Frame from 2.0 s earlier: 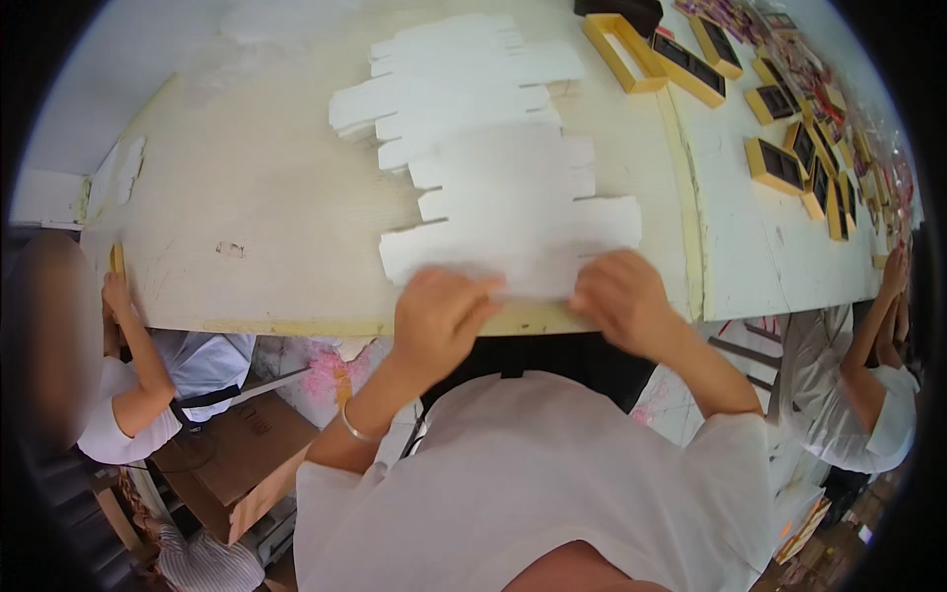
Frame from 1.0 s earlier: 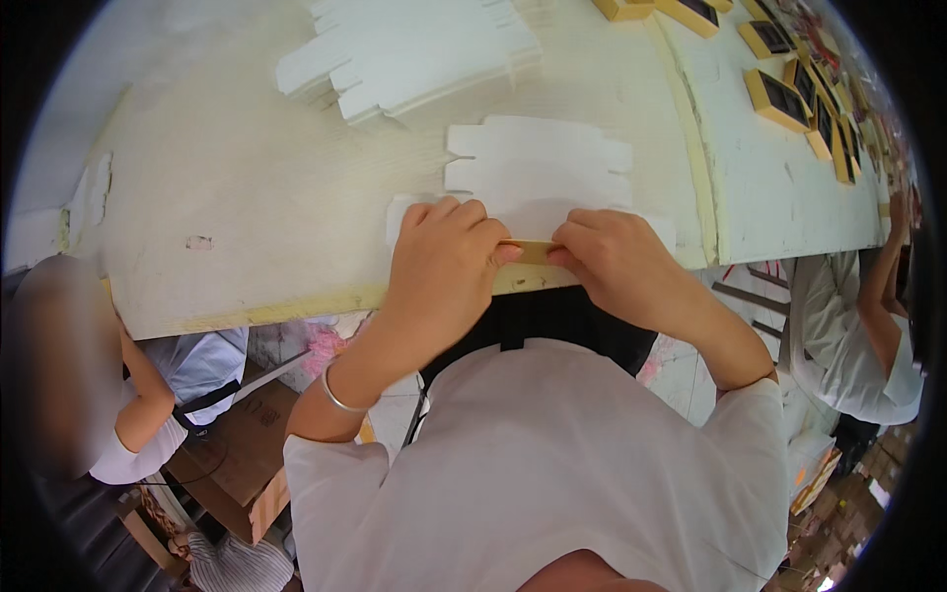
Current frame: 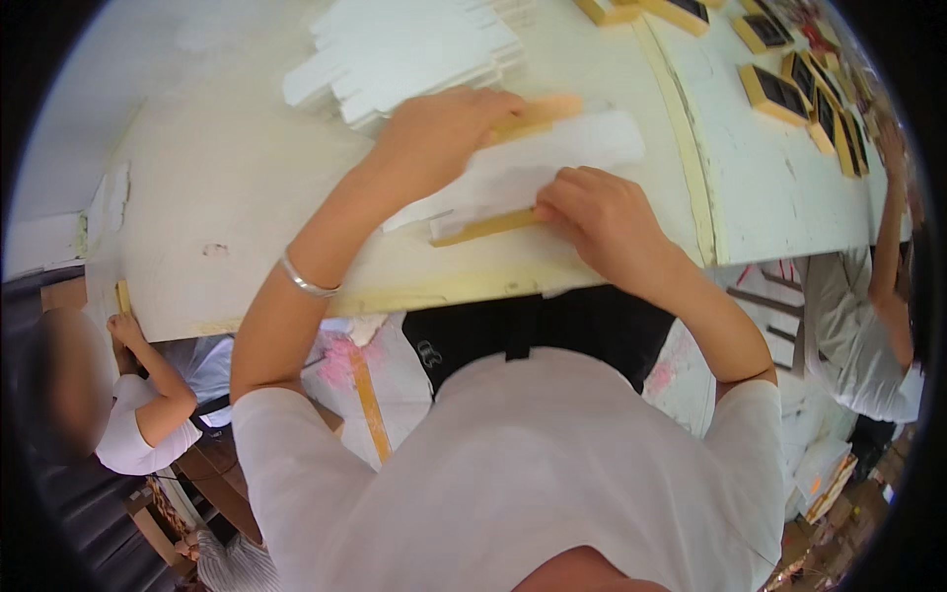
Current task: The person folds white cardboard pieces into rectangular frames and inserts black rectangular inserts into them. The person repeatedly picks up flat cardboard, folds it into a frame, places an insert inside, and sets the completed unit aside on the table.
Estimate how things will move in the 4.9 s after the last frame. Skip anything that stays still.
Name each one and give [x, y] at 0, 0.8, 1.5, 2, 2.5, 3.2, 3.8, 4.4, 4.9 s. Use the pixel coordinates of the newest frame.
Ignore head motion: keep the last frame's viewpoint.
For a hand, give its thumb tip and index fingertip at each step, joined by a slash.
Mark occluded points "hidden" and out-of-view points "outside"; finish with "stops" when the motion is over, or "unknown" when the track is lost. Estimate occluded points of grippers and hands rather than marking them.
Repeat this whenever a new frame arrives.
white and gold cardboard box: [511, 175] [511, 170] [516, 176] [513, 178] [502, 185] [494, 158] [504, 159] [519, 185] [496, 166]
left hand: [487, 132]/[507, 114] [481, 229]/[488, 202] [475, 197]/[506, 165] [510, 260]/[511, 229] [520, 247]/[509, 241] [519, 228]/[502, 193] [501, 250]/[495, 236] [457, 210]/[476, 189] [502, 247]/[501, 220]
right hand: [544, 221]/[551, 209] [556, 226]/[557, 213] [539, 265]/[542, 239] [540, 248]/[548, 228] [559, 281]/[542, 252] [549, 239]/[531, 192] [538, 257]/[533, 241] [577, 231]/[547, 187] [537, 221]/[547, 210]

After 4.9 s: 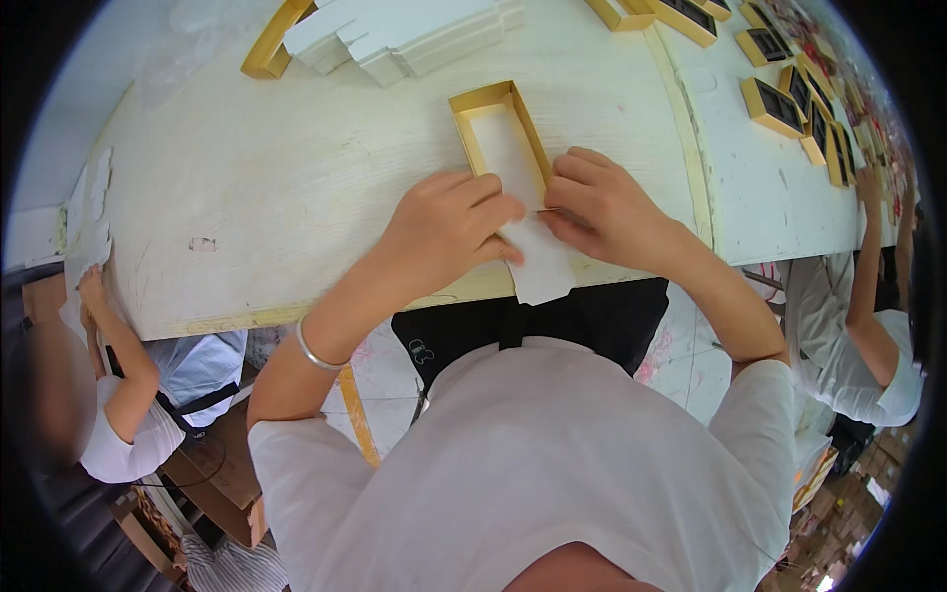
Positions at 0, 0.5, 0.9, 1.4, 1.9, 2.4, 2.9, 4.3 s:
white and gold cardboard box: [507, 163] [507, 159] [501, 146] [499, 142] [490, 151] [490, 179] [532, 179] [712, 65]
black plastic insert: hidden hidden hidden hidden hidden hidden [562, 152] [720, 55]
white and gold cardboard box: [618, 12] [618, 12] [618, 12] [618, 12] [618, 12] [618, 12] [618, 12] outside
left hand: [510, 244]/[512, 218] [522, 221]/[507, 219] [513, 191]/[511, 157] [515, 205]/[519, 179] [481, 237]/[471, 224] [463, 228]/[448, 142] [491, 217]/[486, 114] [544, 140]/[550, 92]
right hand: [546, 219]/[557, 209] [550, 285]/[540, 262] [540, 199]/[538, 182] [541, 221]/[528, 193] [539, 196]/[515, 176] outside [577, 121]/[565, 115] [605, 15]/outside

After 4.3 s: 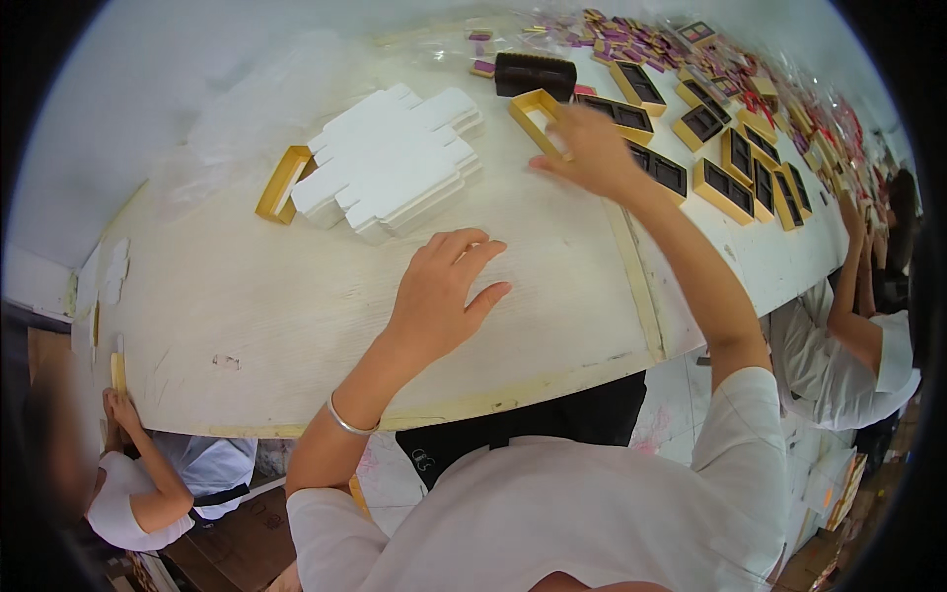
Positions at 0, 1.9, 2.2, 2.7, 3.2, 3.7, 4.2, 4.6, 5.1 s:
white and gold cardboard box: [543, 124] [475, 329] [476, 331] [610, 231] [696, 227] stops
black plastic insert: hidden [474, 325] [478, 327] [617, 225] [704, 219] stops
white and gold cardboard box: hidden hidden hidden [373, 164] [381, 161] [378, 172] [476, 329] [488, 339] [483, 347]
left hand: [498, 290]/[498, 249] [462, 357]/[453, 297] [452, 370]/[449, 303] [477, 289]/[453, 219] [402, 219]/[405, 207] [388, 216]/[383, 207] [461, 391]/[476, 372] [491, 412]/[485, 390] [482, 413]/[478, 405]
right hand: [544, 152]/[555, 130] [513, 323]/[493, 296] [548, 332]/[516, 314] [655, 257]/[631, 229] [465, 195]/[442, 173] [440, 193]/[438, 185] [550, 356]/[542, 340] [536, 399]/[530, 376] [547, 404]/[534, 389]

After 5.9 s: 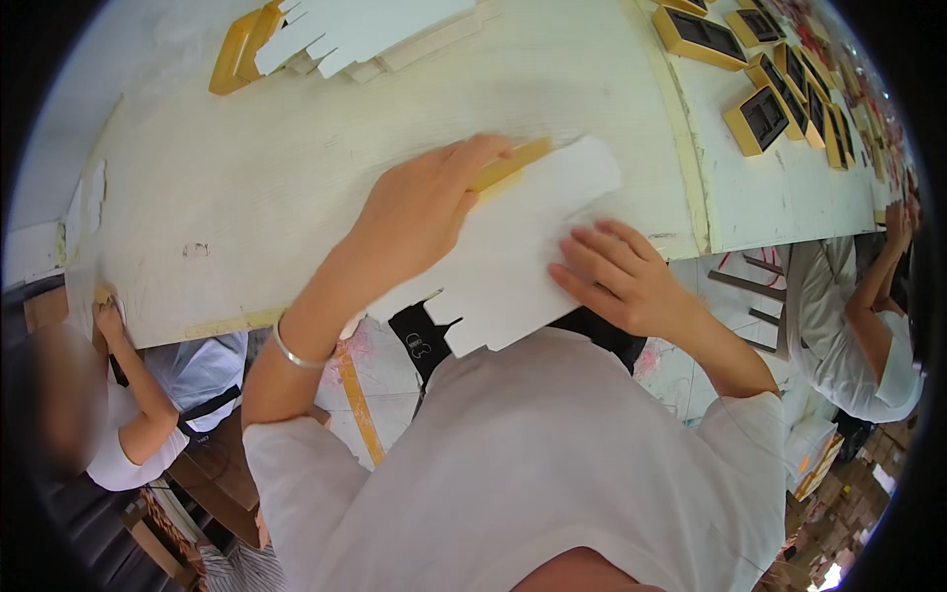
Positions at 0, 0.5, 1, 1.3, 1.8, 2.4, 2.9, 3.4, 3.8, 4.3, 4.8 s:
white and gold cardboard box: [496, 244] [488, 221] [484, 232] [481, 209] [503, 190] [496, 190] [493, 158] [504, 143] [528, 175] [546, 174] [510, 143]
left hand: [475, 192]/[498, 156] [492, 280]/[497, 250] [480, 292]/[468, 267] [443, 221]/[468, 169] [485, 271]/[484, 249] [508, 253]/[498, 250] [491, 236]/[493, 199] [472, 253]/[472, 248] [454, 220]/[469, 177] [455, 177]/[519, 118] [483, 219]/[491, 197]
right hand: [581, 292]/[559, 264] [552, 247]/[548, 232] [558, 262]/[544, 252] [549, 216]/[539, 209] [534, 258]/[552, 245] [559, 271]/[526, 240] [528, 251]/[519, 226] [517, 266]/[505, 247] [629, 159]/[627, 125] [658, 170]/[635, 123] [551, 211]/[542, 188]

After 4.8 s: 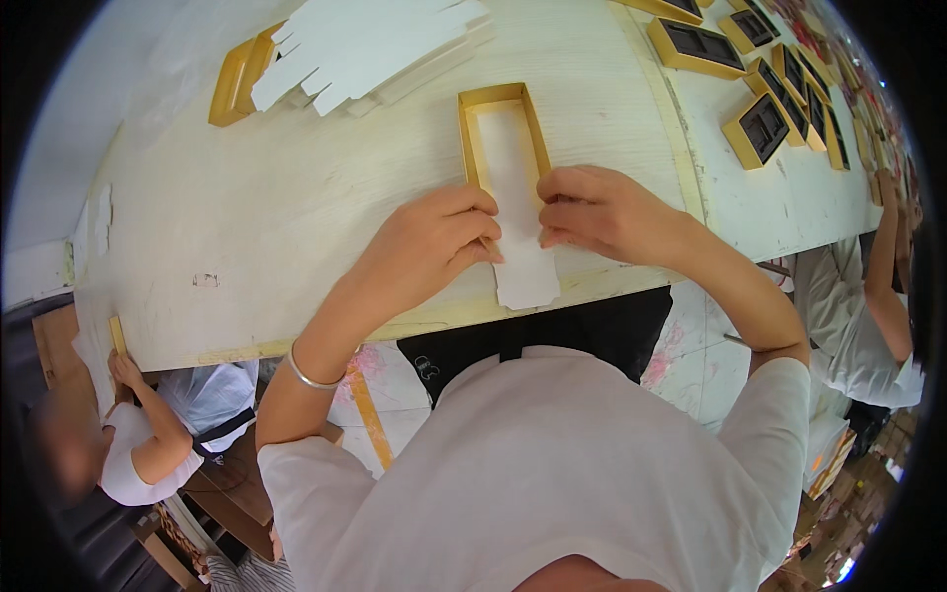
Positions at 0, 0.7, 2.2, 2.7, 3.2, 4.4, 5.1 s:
white and gold cardboard box: [507, 178] [494, 203] [503, 199] [507, 201] [528, 193] [673, 139] [707, 111]
black plastic insert: hidden hidden hidden outside [526, 188] [681, 133] [715, 103]
white and gold cardboard box: hidden hidden hidden hidden hidden [364, 23] [480, 104]
left hand: [486, 248]/[492, 226] [510, 274]/[504, 260] [480, 251]/[479, 176] [470, 253]/[459, 160] [500, 242]/[503, 156] [501, 157]/[483, 67] [480, 199]/[481, 178]
right hand: [552, 238]/[542, 217] [546, 306]/[535, 297] outside outside [552, 163]/[538, 132] [712, 179]/[706, 157] [587, 186]/[557, 143]

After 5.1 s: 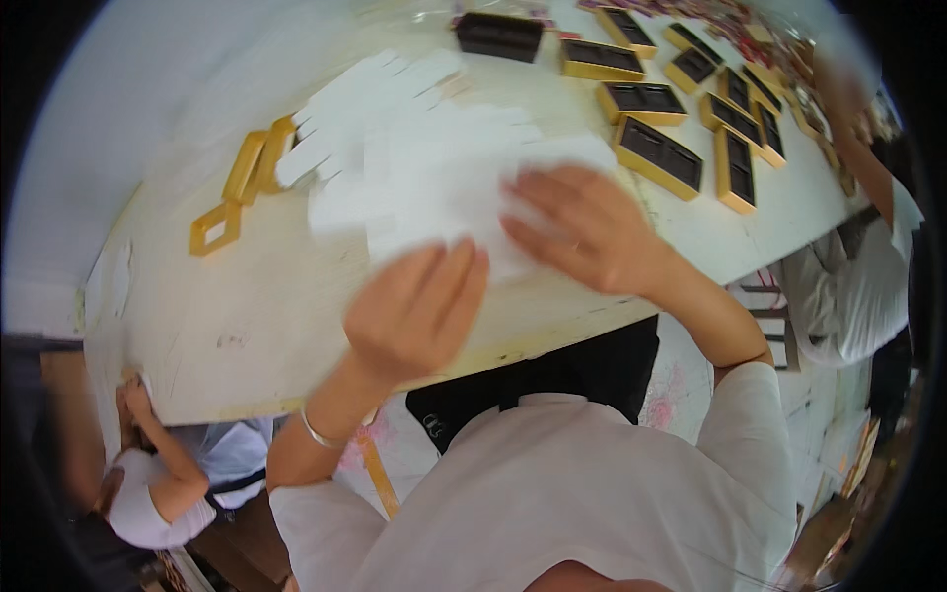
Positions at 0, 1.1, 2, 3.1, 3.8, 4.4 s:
white and gold cardboard box: [459, 192] [508, 273] [505, 305] [504, 288] [523, 285] [532, 287]
left hand: [464, 269]/[463, 253] [501, 314]/[494, 289] [493, 271]/[504, 245] [479, 272]/[491, 239] [517, 340]/[520, 329] [538, 348]/[534, 334]
right hand: [549, 249]/[517, 219] [555, 315]/[551, 307] [535, 350]/[520, 331] [523, 339]/[522, 333] [556, 337]/[566, 320] [577, 350]/[547, 335]

